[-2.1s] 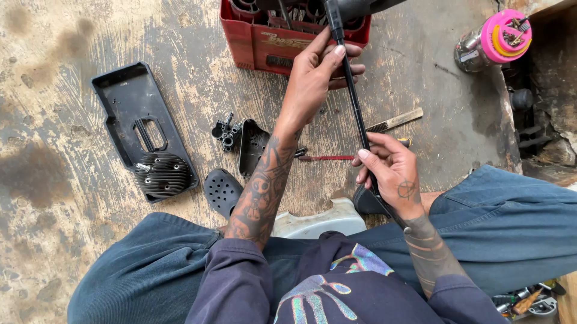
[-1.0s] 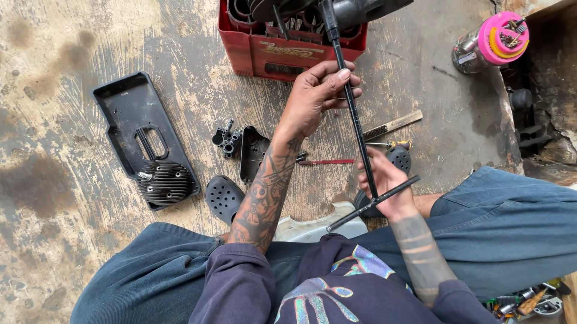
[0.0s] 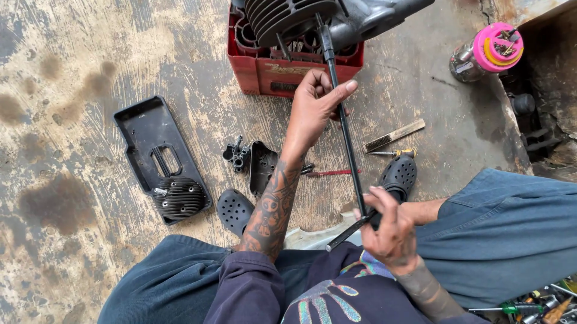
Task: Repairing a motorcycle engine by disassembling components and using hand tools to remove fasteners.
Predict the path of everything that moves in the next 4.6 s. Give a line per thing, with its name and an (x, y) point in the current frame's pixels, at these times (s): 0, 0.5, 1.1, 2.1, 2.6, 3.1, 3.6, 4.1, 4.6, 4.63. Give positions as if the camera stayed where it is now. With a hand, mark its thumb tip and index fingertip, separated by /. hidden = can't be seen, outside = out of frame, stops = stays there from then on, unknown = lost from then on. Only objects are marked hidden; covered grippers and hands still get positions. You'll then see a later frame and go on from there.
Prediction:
black T-handle socket wrench: (346, 133) (358, 160) (355, 131) (359, 127) (356, 123) (355, 117) (341, 124) (353, 118) stops
left hand: (352, 84)/(325, 91) (342, 84)/(345, 93) (329, 66)/(331, 42) (329, 63)/(336, 39) (326, 59)/(334, 36) (342, 75)/(352, 68) (342, 77)/(328, 81) (345, 89)/(356, 76) (349, 84)/(333, 88) (348, 84)/(335, 88)
right hand: (358, 213)/(374, 188) (382, 238)/(376, 233) (374, 199)/(382, 175) (380, 195)/(380, 173) (375, 189)/(376, 165) (398, 172)/(354, 177) (351, 213)/(362, 196) (388, 191)/(364, 188) (357, 214)/(393, 186) (361, 210)/(383, 184)

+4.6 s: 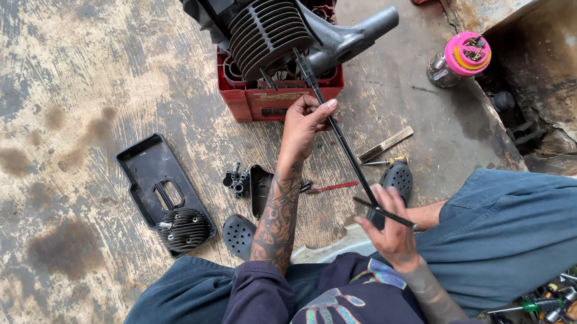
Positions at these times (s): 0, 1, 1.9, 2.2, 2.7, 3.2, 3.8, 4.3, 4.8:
black T-handle socket wrench: (341, 135) (344, 126) (404, 167) (407, 164) (407, 163) (395, 167) (387, 177) (394, 179) (437, 122)
left hand: (333, 103)/(321, 107) (339, 111)/(352, 111) (304, 63)/(307, 67) (295, 67)/(306, 64) (291, 67)/(303, 66) (298, 69)/(309, 65) (310, 64)/(310, 70) (319, 99)/(326, 103) (314, 160)/(310, 158)
right hand: (361, 219)/(378, 192) (394, 201)/(387, 208) (412, 207)/(400, 207) (409, 209)/(398, 209) (408, 212)/(396, 214) (406, 212)/(395, 214) (409, 212)/(398, 213) (415, 211)/(404, 211) (434, 154)/(421, 155)

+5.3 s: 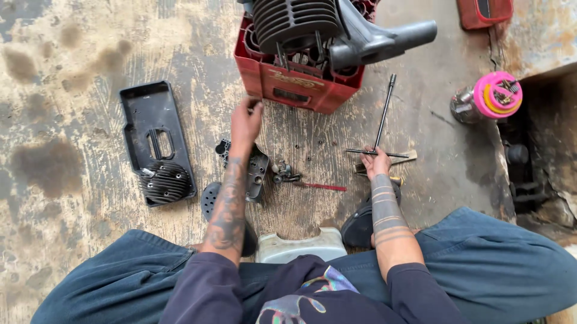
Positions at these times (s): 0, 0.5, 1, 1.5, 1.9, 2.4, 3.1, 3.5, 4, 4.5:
black finned cylinder barrel: (296, 22) (295, 9) (291, 8) (294, 8) (298, 35) (300, 43) (312, 107) (299, 139) (209, 162) (145, 141)
left hand: (262, 103)/(262, 100) (269, 44)/(253, 26) (294, 63)/(250, 8) (297, 66)/(253, 4) (293, 69)/(263, 31) (296, 75)/(267, 37) (307, 136)/(283, 100) (291, 170)/(273, 130) (147, 214)/(140, 189) (32, 209)/(31, 188)
right hand: (377, 146)/(371, 146) (387, 103)/(402, 95) (313, 65)/outside (323, 65)/outside (315, 63)/outside (321, 71)/(321, 9) (338, 125)/(329, 75) (315, 165)/(321, 112) (226, 179)/(214, 141) (153, 153)/(144, 118)

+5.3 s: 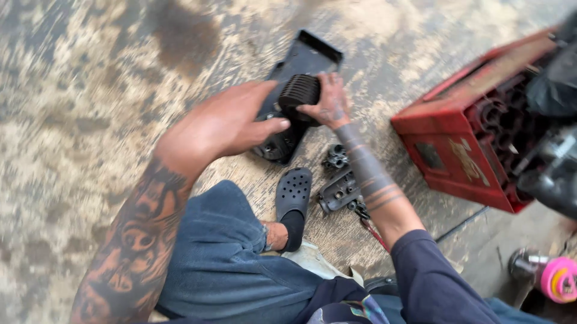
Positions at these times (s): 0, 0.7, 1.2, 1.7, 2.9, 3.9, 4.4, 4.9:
black finned cylinder barrel: (301, 97) (305, 108) stops
finned flywheel fan: hidden hidden hidden hidden (504, 171) (491, 198) (507, 195) (562, 228)
red plastic bottle crate: (469, 135) (469, 135) (469, 135) (470, 156) (485, 182) (467, 184) (497, 208) (497, 208)
grey metal engine crankcase: (552, 126) (552, 126) (552, 126) (550, 122) outside outside outside outside
left hand: (288, 127)/(274, 91) (453, 124)/(461, 76) (470, 79)/(450, 66) (472, 112)/(471, 108) (447, 143)/(451, 135) (454, 85)/(446, 63) (463, 145)/(457, 113) (560, 283)/(574, 224)
right hand: (300, 109)/(316, 77) (510, 237)/(517, 232) (519, 213)/(525, 212) (501, 195)/(499, 189) outside/(573, 226) (493, 232)/(505, 230) (525, 261)/(534, 260) outside

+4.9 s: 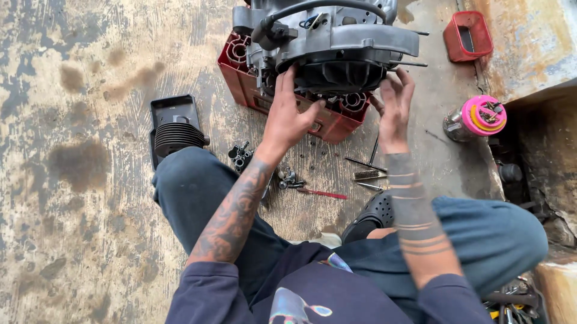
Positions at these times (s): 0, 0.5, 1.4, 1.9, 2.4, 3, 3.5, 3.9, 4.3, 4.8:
finned flywheel fan: (339, 76) (338, 78) (337, 82) (338, 81) (337, 83) (339, 84) (334, 148) (305, 198) (287, 190) (247, 153)
left hand: (321, 107)/(293, 69) (329, 103)/(296, 63) (323, 98)/(292, 69) (322, 94)/(290, 69) (321, 94)/(290, 70) (323, 95)/(292, 72) (323, 164)/(295, 149) (292, 188)/(268, 186) (261, 197)/(242, 192) (218, 171)/(215, 170)
right hand: (388, 79)/(400, 67) (371, 85)/(383, 64) (358, 88)/(386, 75) (360, 88)/(376, 75) (360, 93)/(377, 80) (358, 93)/(372, 83) (351, 145)/(364, 143) (319, 186)/(326, 192) (293, 184)/(296, 182) (237, 155)/(247, 136)

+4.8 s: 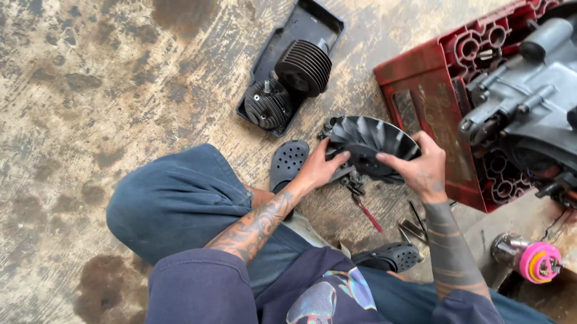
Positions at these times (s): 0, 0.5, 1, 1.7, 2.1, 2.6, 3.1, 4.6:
black T-handle socket wrench: (418, 219) (418, 219) (418, 219) (418, 219) (418, 219) (418, 219) (500, 221) (540, 262)
finned flywheel fan: (371, 148) (370, 57) (353, 50) (352, 31) (355, 36) stops
left hand: (351, 155)/(332, 138) (327, 121)/(310, 117) (327, 117)/(313, 113) (338, 115)/(321, 108) (352, 124)/(334, 115) (412, 150)/(401, 136) (468, 154)/(466, 141) (487, 204)/(478, 190)
right hand: (379, 155)/(404, 146) (363, 46)/(387, 47) (343, 27)/(367, 25) outside (354, 32)/(362, 26) (412, 219)/(414, 208) (418, 215)/(424, 217) (418, 232)/(421, 221)

